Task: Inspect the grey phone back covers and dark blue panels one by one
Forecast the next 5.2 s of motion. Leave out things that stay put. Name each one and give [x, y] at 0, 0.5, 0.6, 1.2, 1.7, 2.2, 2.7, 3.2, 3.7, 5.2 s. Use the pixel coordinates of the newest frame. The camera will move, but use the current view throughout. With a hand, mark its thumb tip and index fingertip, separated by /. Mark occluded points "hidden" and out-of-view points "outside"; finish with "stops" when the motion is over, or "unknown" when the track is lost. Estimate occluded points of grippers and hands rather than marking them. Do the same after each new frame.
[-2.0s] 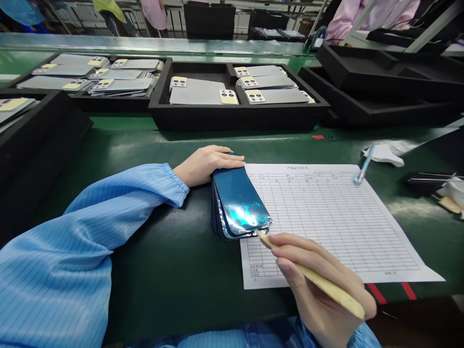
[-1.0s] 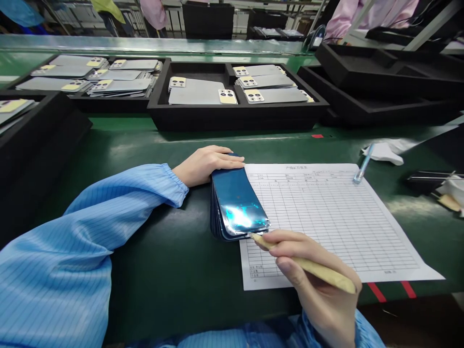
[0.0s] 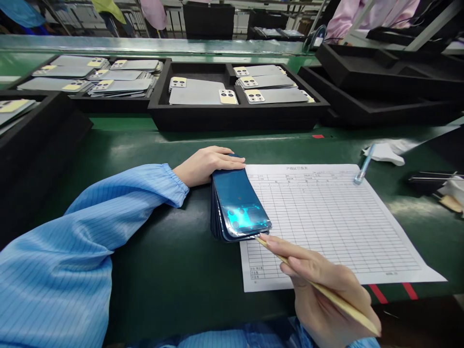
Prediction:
flat wooden scraper stick: [318, 286] [317, 280] [315, 286] [301, 301] [306, 294] [307, 290] [304, 244] [302, 247] [297, 239] [309, 263]
right hand: [283, 266]/[284, 264] [287, 265]/[285, 260] [285, 268]/[280, 266] [276, 271]/[266, 249] [280, 271]/[271, 268] [280, 268]/[274, 268] [281, 237]/[284, 240] [278, 240]/[285, 245] [277, 232]/[280, 241] [277, 250]/[284, 246]

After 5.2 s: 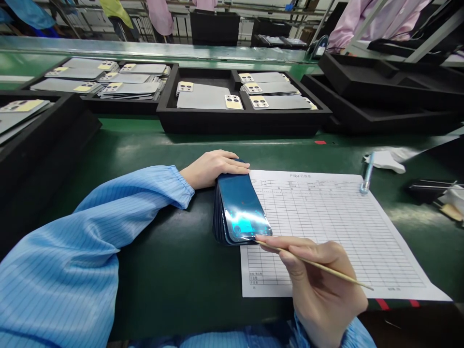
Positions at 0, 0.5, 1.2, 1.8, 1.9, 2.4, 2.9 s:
flat wooden scraper stick: [315, 265] [308, 257] [323, 255] [334, 317] [340, 310] [340, 273] [345, 266]
right hand: [282, 252]/[290, 248] [283, 249]/[290, 252] [300, 247]/[297, 248] [309, 300]/[306, 303] [311, 292]/[313, 298] [317, 264]/[311, 271] [320, 258]/[315, 264]

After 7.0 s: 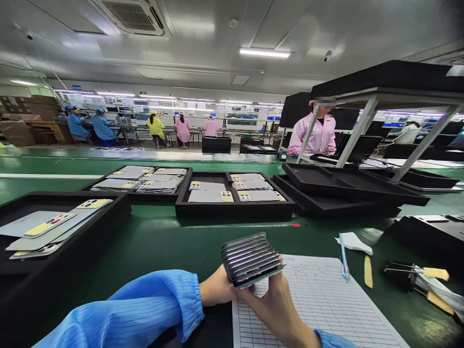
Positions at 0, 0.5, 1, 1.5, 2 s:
stack of grey phone back covers with dark blue inner sides: [251, 265] [252, 266] [263, 304] [268, 311] [265, 301]
right hand: [240, 280]/[256, 250] [241, 281]/[254, 251] [265, 345]/[284, 268] outside/[273, 304] outside/[277, 301]

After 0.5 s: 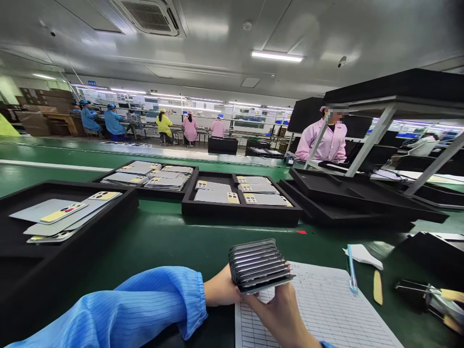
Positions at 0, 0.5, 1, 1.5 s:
stack of grey phone back covers with dark blue inner sides: [258, 270] [270, 310] [276, 317] [274, 306]
right hand: [246, 283]/[261, 254] outside/[297, 275] outside/[284, 310] outside/[289, 308]

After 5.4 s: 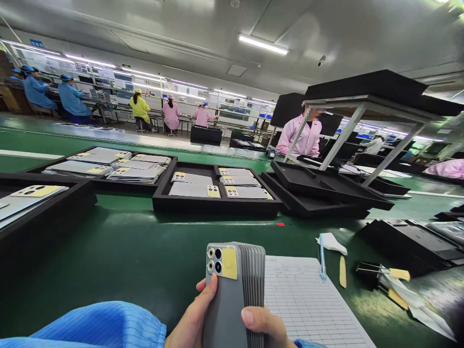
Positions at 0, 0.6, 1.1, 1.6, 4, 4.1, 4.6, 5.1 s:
stack of grey phone back covers with dark blue inner sides: [236, 307] [234, 310] [232, 311] [232, 312] [235, 316] [234, 314] [232, 319] [214, 324]
single grey phone back cover with yellow sticker: [225, 309] [222, 314] [223, 319] [223, 320] [231, 329] [231, 327] [234, 326] [221, 337]
right hand: [245, 321]/[212, 295] [245, 311]/[213, 289] [258, 291]/[246, 271] [257, 283]/[247, 268] [239, 286]/[242, 257] [238, 282]/[241, 256] [235, 271]/[234, 260] [232, 285]/[223, 265]

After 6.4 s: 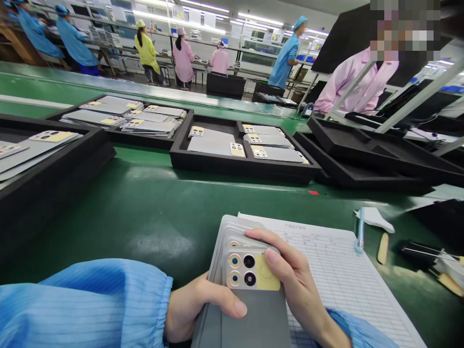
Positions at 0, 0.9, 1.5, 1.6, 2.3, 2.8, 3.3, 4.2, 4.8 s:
stack of grey phone back covers with dark blue inner sides: [241, 296] [241, 296] [241, 297] [241, 298] [240, 298] [240, 297] [240, 298] [223, 294] [237, 298]
single grey phone back cover with yellow sticker: [255, 311] [254, 310] [254, 312] [254, 313] [254, 316] [254, 310] [254, 310] [266, 292] [293, 277]
left hand: [241, 316]/[266, 286] [244, 304]/[263, 273] [247, 306]/[264, 269] [247, 307]/[264, 269] [254, 308]/[259, 258] [251, 304]/[263, 265] [249, 304]/[261, 267] [241, 280]/[243, 247] [248, 303]/[260, 270]
right hand: [264, 247]/[246, 237] [251, 264]/[248, 232] [253, 274]/[249, 231] [254, 275]/[250, 232] [254, 281]/[250, 236] [251, 279]/[251, 234] [251, 276]/[252, 235] [267, 239]/[263, 231] [291, 232]/[271, 223]

